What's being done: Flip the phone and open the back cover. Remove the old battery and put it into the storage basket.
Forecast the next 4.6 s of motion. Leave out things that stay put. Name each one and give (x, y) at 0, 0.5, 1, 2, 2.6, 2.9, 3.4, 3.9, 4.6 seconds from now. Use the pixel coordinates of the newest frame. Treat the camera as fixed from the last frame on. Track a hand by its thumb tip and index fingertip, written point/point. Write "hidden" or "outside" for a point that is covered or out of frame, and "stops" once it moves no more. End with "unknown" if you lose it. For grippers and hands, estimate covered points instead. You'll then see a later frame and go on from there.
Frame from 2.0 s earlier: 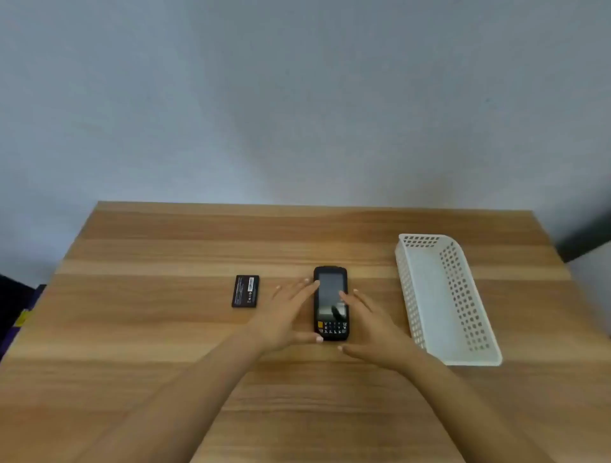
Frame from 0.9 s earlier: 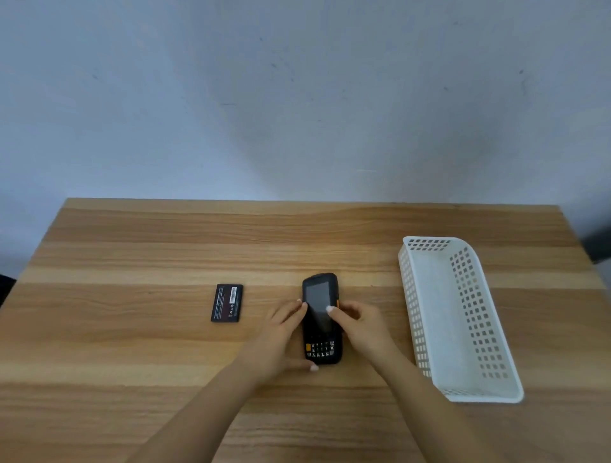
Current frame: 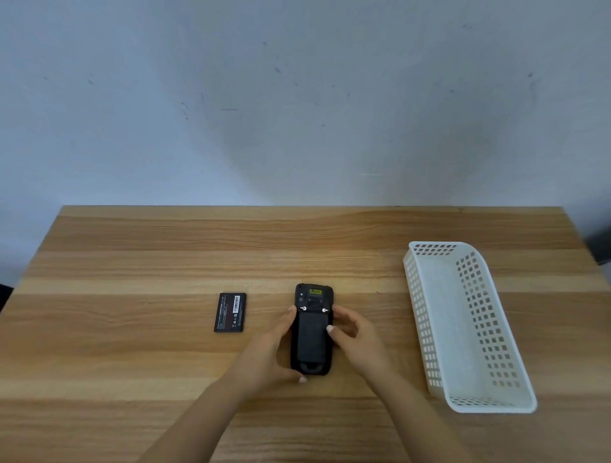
black phone back cover: (312, 337) (323, 335) (323, 335) (323, 335) (323, 335) (323, 335) (331, 332) (370, 327) (367, 330)
left hand: (309, 379)/(294, 302) (325, 378)/(306, 303) (309, 306)/(310, 279) (318, 338)/(306, 280) (319, 377)/(306, 289) stops
right hand: (330, 326)/(331, 304) (338, 322)/(339, 300) (336, 309)/(340, 283) (334, 320)/(342, 284) (324, 356)/(326, 303) (318, 349)/(324, 305) (340, 323)/(341, 299) (379, 315)/(387, 297) (320, 355)/(327, 311)

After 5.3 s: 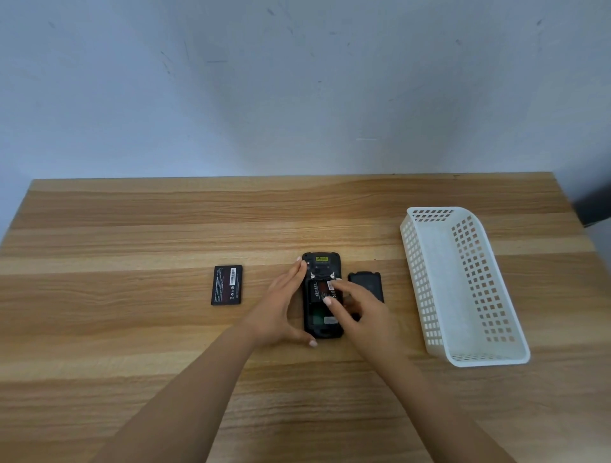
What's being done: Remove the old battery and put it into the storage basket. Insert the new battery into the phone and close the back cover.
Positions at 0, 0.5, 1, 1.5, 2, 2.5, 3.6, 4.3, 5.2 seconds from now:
black battery with barcode label: (324, 292) (329, 292) (340, 288) (460, 258) (443, 289) hidden (440, 290) stops
black battery with barcode label: (226, 284) (226, 284) (226, 284) (226, 284) (226, 284) (226, 284) (227, 283) (279, 270) (325, 300)
left hand: (321, 345)/(304, 258) (321, 344)/(304, 259) (321, 344)/(305, 259) (321, 346)/(305, 258) (323, 346)/(306, 258) (317, 334)/(303, 260) (219, 306)/(211, 267) (260, 277)/(258, 254) (325, 325)/(311, 282)
right hand: (327, 300)/(331, 280) (332, 311)/(340, 284) (339, 305)/(347, 286) (467, 272)/(470, 256) (450, 302)/(456, 286) (445, 264)/(453, 236) (228, 301)/(238, 258) (292, 277)/(293, 260) (338, 296)/(336, 287)

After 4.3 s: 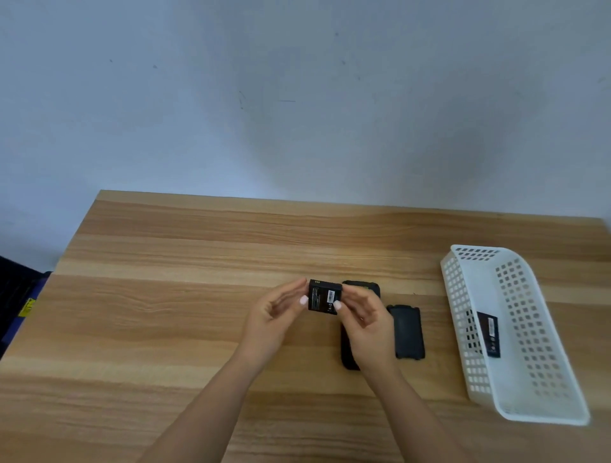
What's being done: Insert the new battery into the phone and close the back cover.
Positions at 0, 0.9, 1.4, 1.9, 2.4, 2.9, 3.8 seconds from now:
black phone back cover: (406, 332) (406, 332) (406, 332) (406, 332) (406, 332) (397, 329) (365, 325)
black battery with barcode label: (325, 297) (364, 331) (363, 332) (364, 333) (363, 332) (363, 332) hidden
left hand: (306, 302)/(306, 279) (364, 358)/(351, 311) (362, 359)/(348, 314) (355, 351)/(346, 310) (352, 349)/(342, 311) (352, 349)/(342, 310) (342, 325)/(342, 310)
right hand: (337, 305)/(340, 288) (379, 329)/(377, 319) (377, 327)/(377, 315) (374, 347)/(382, 319) (414, 333)/(428, 325) (402, 322)/(413, 317) (374, 330)/(378, 317)

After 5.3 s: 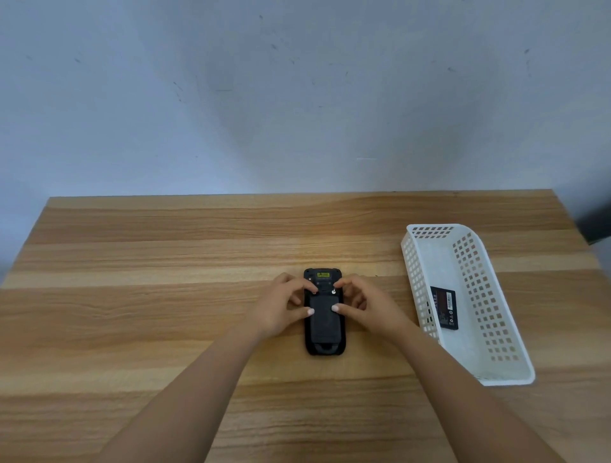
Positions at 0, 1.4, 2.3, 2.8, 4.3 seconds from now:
black handheld phone with keypad: (325, 311) (324, 310) (300, 307) (320, 305) (326, 307)
left hand: (313, 310)/(318, 289) (349, 346)/(310, 287) (301, 303)/(303, 287) (318, 310)/(307, 284) (325, 354)/(303, 286)
right hand: (334, 307)/(333, 287) (337, 301)/(338, 294) (325, 299)/(316, 289) (331, 297)/(337, 274) (338, 296)/(343, 276)

